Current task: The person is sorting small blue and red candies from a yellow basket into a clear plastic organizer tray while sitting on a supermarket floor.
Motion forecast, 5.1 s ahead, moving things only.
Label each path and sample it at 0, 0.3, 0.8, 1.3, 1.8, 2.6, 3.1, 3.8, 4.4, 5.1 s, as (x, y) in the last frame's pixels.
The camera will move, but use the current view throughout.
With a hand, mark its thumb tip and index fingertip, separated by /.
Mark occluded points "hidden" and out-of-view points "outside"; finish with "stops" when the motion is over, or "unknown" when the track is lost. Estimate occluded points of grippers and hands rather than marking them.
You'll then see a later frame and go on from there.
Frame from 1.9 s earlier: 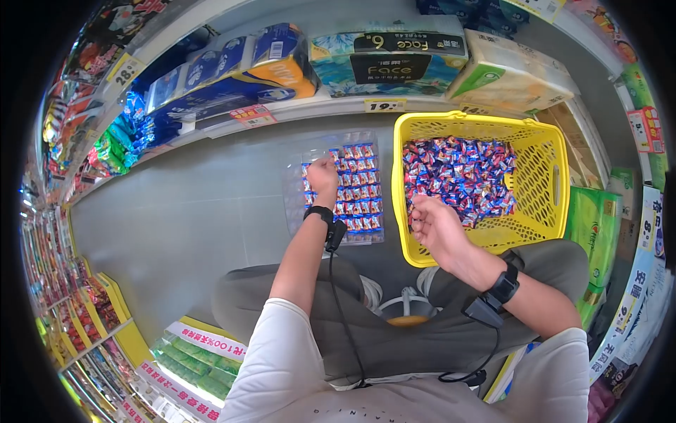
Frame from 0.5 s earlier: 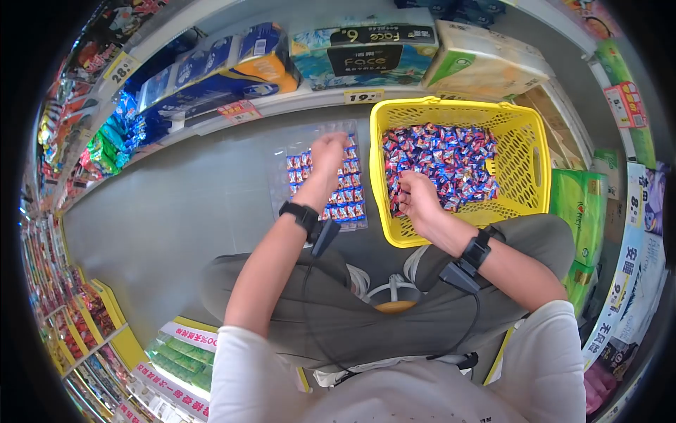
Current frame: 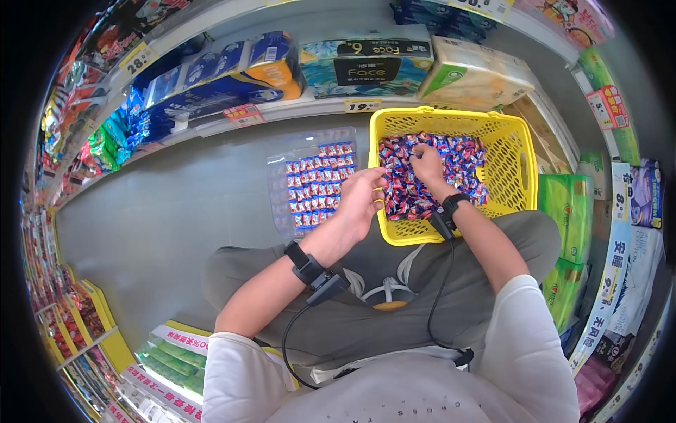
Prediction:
small blue and red wrapped candy: hidden hidden (391, 155) (372, 168) (375, 166) (311, 154) (316, 155) stops
left hand: (379, 169)/(381, 171) (374, 171)/(377, 173) (367, 160)/(369, 159) (363, 161)/(364, 160) (365, 169)/(368, 169) (307, 157)/(310, 159) (316, 161)/(311, 166) (364, 170)/(367, 177) (366, 172)/(371, 179) (361, 167)/(367, 172)
right hand: (413, 154)/(417, 147) (414, 158)/(417, 151) (388, 155)/(389, 150) (377, 164)/(375, 163) (382, 157)/(380, 155) (388, 174)/(386, 168) (387, 176)/(385, 172) (398, 171)/(395, 165) (401, 151)/(410, 135) (395, 151)/(395, 157)

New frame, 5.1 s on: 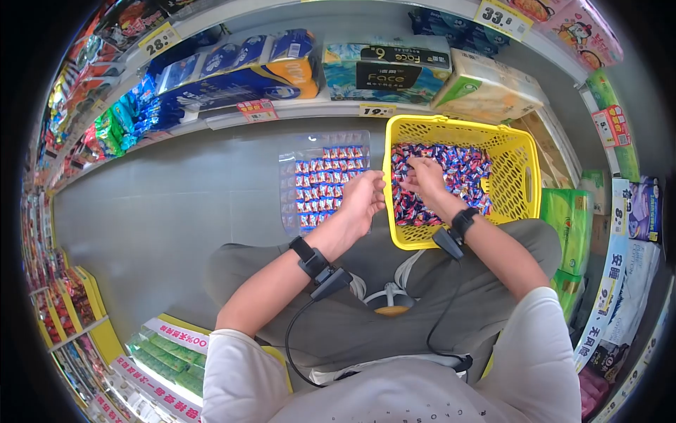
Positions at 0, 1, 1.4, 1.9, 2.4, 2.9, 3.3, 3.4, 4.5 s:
small blue and red wrapped candy: hidden (395, 177) (352, 163) (315, 157) stops
left hand: (378, 170)/(383, 175) (390, 182)/(391, 183) (350, 169)/(350, 171) (311, 159)/(314, 164) (320, 162)/(316, 170) (356, 152)/(356, 157) (391, 183)/(391, 190) (388, 180)/(388, 187) (388, 167)/(394, 165)
right hand: (408, 157)/(408, 162) (405, 167)/(401, 170) (404, 174)/(400, 176) (402, 184)/(398, 188) (401, 185)/(397, 190) (398, 186)/(396, 187) (420, 173)/(427, 160) (422, 171)/(429, 154) (403, 161)/(399, 165)

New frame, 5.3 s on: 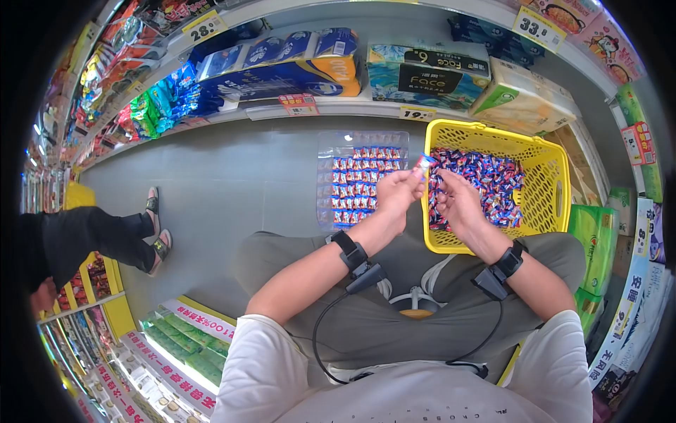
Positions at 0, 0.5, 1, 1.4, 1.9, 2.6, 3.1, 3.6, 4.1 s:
small blue and red wrapped candy: (426, 164) (339, 152) (349, 152) stops
small blue and red wrapped candy: hidden hidden hidden hidden hidden (444, 166) (437, 172) (434, 180) (425, 184)
left hand: (419, 170)/(420, 174) (342, 154)/(342, 156) (348, 154)/(346, 162) (347, 153)/(345, 161) (399, 156)/(397, 163) (410, 150)/(413, 156) (434, 167)/(438, 174) (431, 174)/(435, 178) (419, 172)/(420, 173)
right hand: (445, 169)/(441, 173) (445, 177)/(441, 180) (440, 183)/(438, 185) (442, 182)/(439, 187) (443, 187)/(444, 181) (441, 172)/(444, 166) (440, 183)/(441, 177) (444, 175)/(439, 176) (433, 185)/(429, 193)

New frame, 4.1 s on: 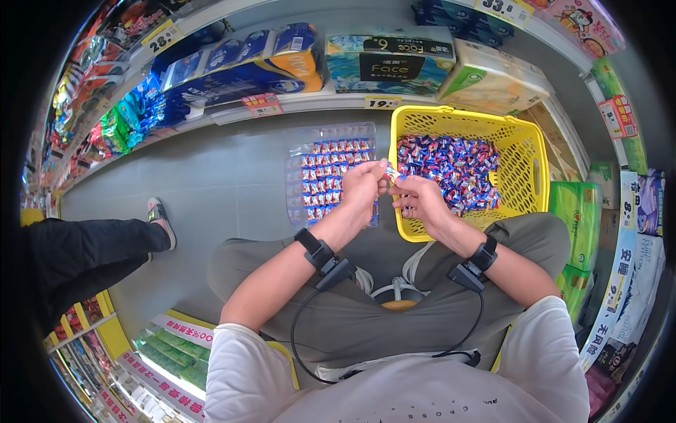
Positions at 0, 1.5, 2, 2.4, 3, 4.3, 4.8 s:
small blue and red wrapped candy: (392, 173) (326, 153) (309, 149) stops
left hand: (385, 161)/(387, 163) (329, 152)/(329, 155) (308, 155)/(311, 152) (310, 153)/(314, 155) (318, 155)/(303, 151) (372, 148)/(370, 151) (395, 160)/(398, 160)
right hand: (399, 173)/(397, 182) (411, 172)/(408, 172) (409, 181)/(407, 180) (410, 182)/(406, 181) (412, 181)/(409, 180) (429, 149)/(436, 145) (402, 166)/(400, 163)

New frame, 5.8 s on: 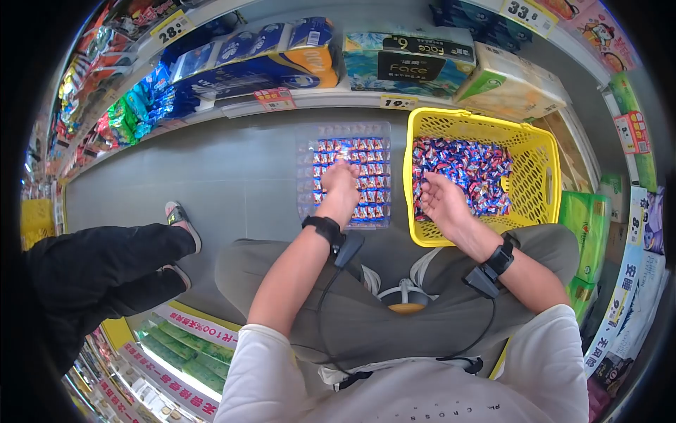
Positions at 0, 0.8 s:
small blue and red wrapped candy: (343, 154) (316, 149)
left hand: (345, 159)/(347, 157) (320, 153)/(320, 152)
right hand: (433, 173)/(428, 173) (425, 189)/(421, 189)

